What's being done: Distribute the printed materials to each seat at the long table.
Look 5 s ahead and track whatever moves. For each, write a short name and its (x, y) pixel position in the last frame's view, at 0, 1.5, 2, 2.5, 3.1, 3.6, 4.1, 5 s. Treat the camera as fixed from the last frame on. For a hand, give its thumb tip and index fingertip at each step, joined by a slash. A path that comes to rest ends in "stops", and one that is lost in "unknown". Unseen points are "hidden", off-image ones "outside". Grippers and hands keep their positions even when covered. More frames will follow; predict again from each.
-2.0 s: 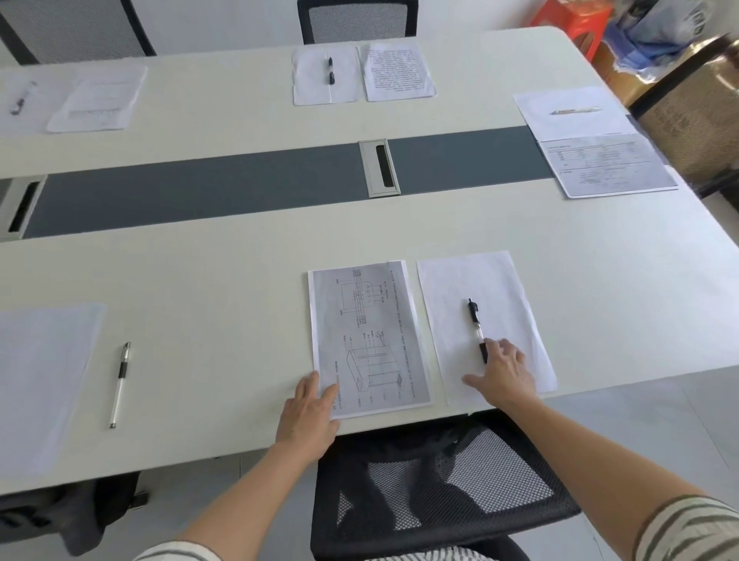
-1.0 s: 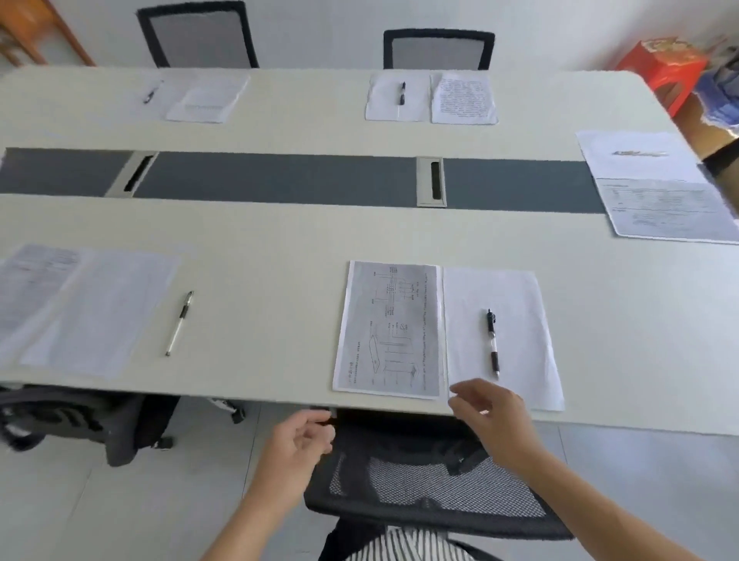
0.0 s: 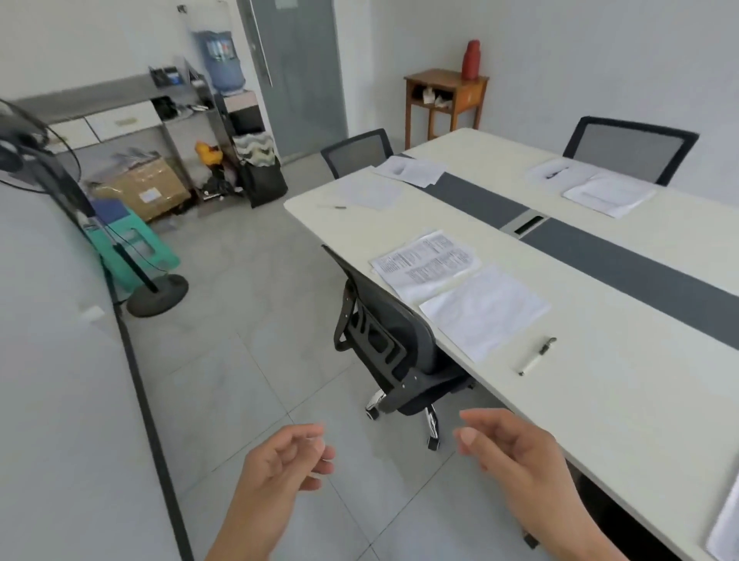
stack of two-column printed pages: (424, 265) (424, 265) (424, 265) (416, 268) (416, 209) (419, 217) (416, 267) (410, 252)
blank white sheet: (484, 310) (484, 310) (484, 310) (484, 310) (484, 310) (484, 310) (484, 310) (460, 293)
left hand: (317, 447)/(328, 438) (352, 188)/(357, 190) (384, 245)/(392, 245) (367, 261)/(387, 260) (393, 196)/(403, 190) (397, 197)/(401, 190) (371, 231)/(377, 232) (371, 259)/(390, 253)
right hand: (462, 438)/(458, 426) (397, 229)/(399, 222) (428, 253)/(445, 261) (427, 248)/(432, 256) (413, 192)/(418, 193) (420, 214)/(426, 210) (429, 253)/(431, 258) (425, 294)/(452, 294)

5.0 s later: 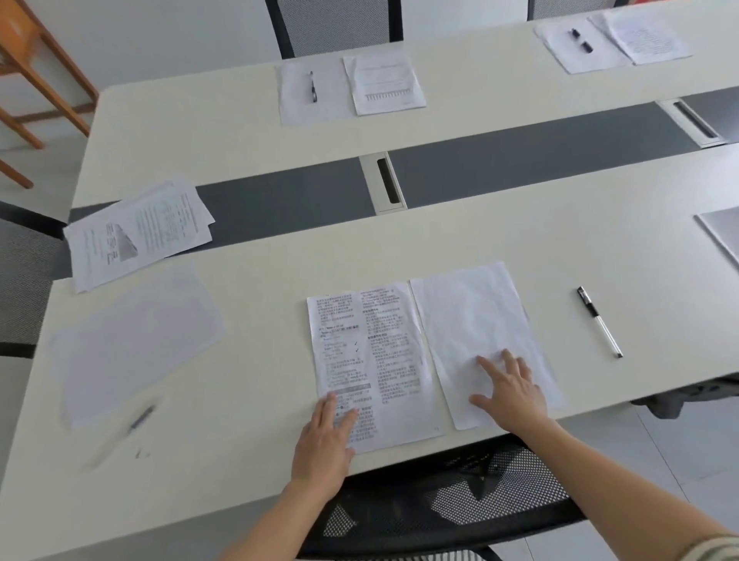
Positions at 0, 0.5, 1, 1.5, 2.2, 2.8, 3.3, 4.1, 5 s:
stack of two-column printed pages: (372, 364) (379, 348) stops
blank white sheet: (485, 344) (486, 322) stops
clear pen with black cap: (599, 322) (601, 321) (530, 312) (479, 343) (484, 334) stops
left hand: (351, 441)/(356, 398) (355, 441)/(356, 398) (358, 441)/(359, 399) (356, 440)/(359, 398) (297, 548)/(292, 530) outside outside outside outside
right hand: (469, 394)/(480, 354) (604, 345)/(623, 334) (543, 335)/(539, 340) (491, 368)/(498, 373) (424, 454)/(418, 454) outside outside outside outside

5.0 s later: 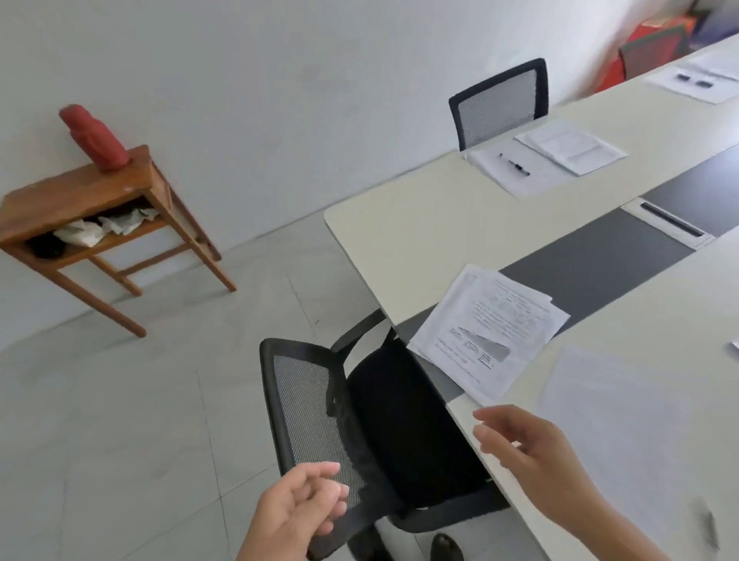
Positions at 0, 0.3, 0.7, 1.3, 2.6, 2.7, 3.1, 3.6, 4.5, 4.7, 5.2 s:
stack of printed pages with chart: (487, 332) (487, 332) (487, 332) (483, 325) (493, 315) (485, 320) (477, 314) (476, 310) stops
blank white sheet: (618, 434) (618, 434) (618, 434) (618, 434) (618, 434) (618, 434) (618, 434) (618, 434) (560, 398) (560, 395) (554, 392)
translucent pen with gray grip: (712, 536) (712, 536) (712, 536) (712, 536) (712, 536) (712, 536) (712, 536) (712, 536) (712, 536) (712, 536) (671, 490)
left hand: (337, 499)/(343, 480) (366, 373)/(370, 367) (425, 341)/(428, 334) (422, 368)/(439, 338) (417, 314)/(417, 308) (410, 333)/(410, 327) (438, 351)/(442, 333) (436, 361)/(447, 337) (440, 366)/(450, 339) (440, 362)/(449, 340) (482, 384)/(499, 371)
right hand: (476, 433)/(471, 426) (491, 402)/(491, 395) (505, 379)/(511, 378) (509, 317)/(511, 326) (509, 321)/(516, 324) (498, 325)/(507, 331) (527, 342)/(536, 326) (513, 347)/(519, 320) (532, 401)/(564, 367) (531, 400)/(563, 368) (646, 433)/(670, 427)

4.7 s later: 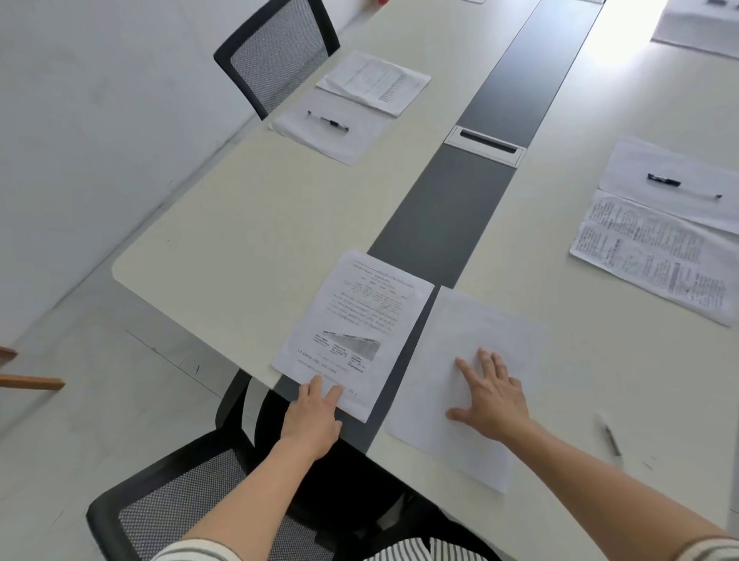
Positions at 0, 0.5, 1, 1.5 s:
translucent pen with gray grip: (613, 443) (577, 425) (541, 407) (462, 378)
left hand: (341, 415)/(341, 379) (394, 427)/(405, 397) (401, 473)/(420, 436) (400, 470)/(416, 433)
right hand: (445, 407)/(459, 352) (548, 391)/(561, 371) (539, 406)/(545, 401) (460, 383)/(467, 382)

